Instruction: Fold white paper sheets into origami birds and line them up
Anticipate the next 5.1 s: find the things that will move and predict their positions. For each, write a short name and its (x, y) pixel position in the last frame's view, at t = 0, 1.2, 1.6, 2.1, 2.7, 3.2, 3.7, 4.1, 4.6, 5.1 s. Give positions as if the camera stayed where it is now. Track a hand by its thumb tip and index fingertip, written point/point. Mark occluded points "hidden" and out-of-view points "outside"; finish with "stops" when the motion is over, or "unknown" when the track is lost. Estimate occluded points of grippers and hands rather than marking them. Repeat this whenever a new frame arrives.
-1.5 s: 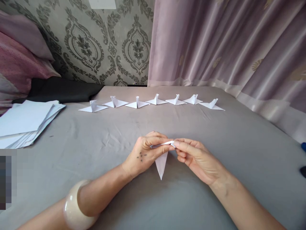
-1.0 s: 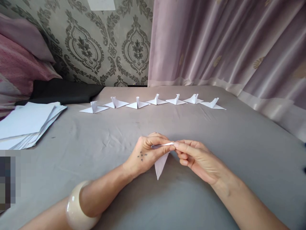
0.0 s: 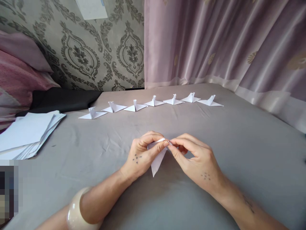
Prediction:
white origami bird: (158, 155) (159, 156) (158, 142) (157, 140) (155, 143) (158, 140) (159, 143) (159, 144) (161, 142) (159, 145)
left hand: (168, 144)/(169, 146) (169, 145)/(170, 145) (153, 144)/(154, 141) (148, 139)/(151, 137) (149, 144)/(151, 141) (160, 142)/(158, 131) (164, 139)/(164, 137) (162, 138)/(164, 138) (162, 137)/(167, 139) (164, 138)/(168, 139)
right hand: (173, 146)/(170, 145) (173, 144)/(173, 149) (177, 142)/(170, 140) (166, 151)/(159, 145) (160, 151)/(156, 147) (165, 144)/(162, 147) (169, 141)/(167, 140) (166, 140)/(163, 141) (164, 136)/(163, 140) (166, 137)/(165, 139)

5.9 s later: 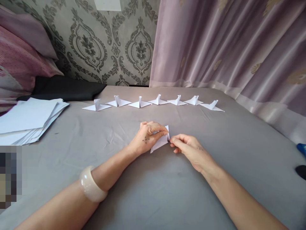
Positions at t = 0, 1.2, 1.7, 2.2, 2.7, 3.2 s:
white origami bird: (162, 140) (163, 139) (170, 142) (236, 118) (237, 116) (242, 116)
left hand: (168, 133)/(170, 138) (169, 140)/(170, 131) (155, 137)/(161, 128) (157, 134)/(159, 128) stops
right hand: (172, 138)/(171, 142) (168, 143)/(171, 136) (169, 142)/(170, 147) (232, 122)/(236, 122) (231, 118)/(237, 118) (232, 119)/(237, 118)

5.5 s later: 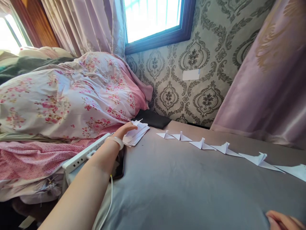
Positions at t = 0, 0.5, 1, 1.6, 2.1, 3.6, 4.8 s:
white square paper sheet: hidden (185, 126) (248, 206) (250, 213) (250, 218) (269, 209) (236, 216)

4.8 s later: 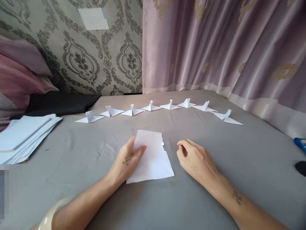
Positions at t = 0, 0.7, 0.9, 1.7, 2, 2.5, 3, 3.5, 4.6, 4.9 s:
white square paper sheet: (150, 157) (149, 159) (148, 159) (148, 158) (148, 158) (149, 158) (147, 158) (150, 157) (144, 169) (143, 169)
left hand: (147, 147)/(145, 141) (152, 153)/(162, 151) (153, 153)/(164, 149) (149, 153)/(160, 151) (150, 153)/(162, 150) (151, 153)/(164, 148) (158, 164)/(161, 146) (158, 165)/(166, 160) (144, 139)/(143, 141) (144, 140)/(144, 140)
right hand: (183, 149)/(178, 149) (171, 161)/(170, 167) (171, 162)/(169, 167) (169, 160)/(167, 147) (167, 160)/(167, 147) (167, 161)/(162, 152) (165, 159)/(165, 145) (157, 136)/(160, 135) (150, 143)/(160, 138) (155, 131)/(162, 134)

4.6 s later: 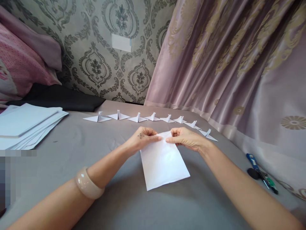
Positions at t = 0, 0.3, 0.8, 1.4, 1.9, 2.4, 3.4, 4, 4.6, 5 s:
white square paper sheet: (164, 159) (163, 159) (163, 160) (164, 162) (167, 155) (170, 136) (167, 162) (168, 164) (168, 166) (166, 175)
left hand: (164, 138)/(159, 141) (164, 138)/(160, 140) (164, 139)/(160, 141) (165, 140)/(160, 142) (163, 137)/(161, 136) (172, 137)/(174, 139) (172, 141)/(171, 141) (173, 140)/(171, 140) (171, 140)/(168, 143) (168, 143)/(157, 148)
right hand: (167, 142)/(171, 139) (172, 133)/(173, 137) (171, 142)/(176, 143) (170, 142)/(173, 145) (171, 142)/(171, 145) (184, 143)/(178, 140) (173, 142)/(172, 148) (172, 142)/(173, 150) (171, 141)/(171, 150) (167, 148)/(168, 154)

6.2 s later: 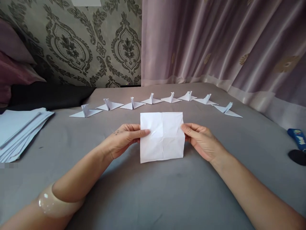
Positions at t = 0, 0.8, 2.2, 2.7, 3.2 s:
white square paper sheet: (162, 137) (160, 143) (159, 138) stops
left hand: (151, 131)/(153, 131) (142, 146)/(149, 147) (145, 135)/(140, 145) stops
right hand: (182, 125)/(178, 129) (184, 150)/(171, 149) (172, 139)/(180, 148) (173, 139)/(181, 147) (173, 138)/(181, 146)

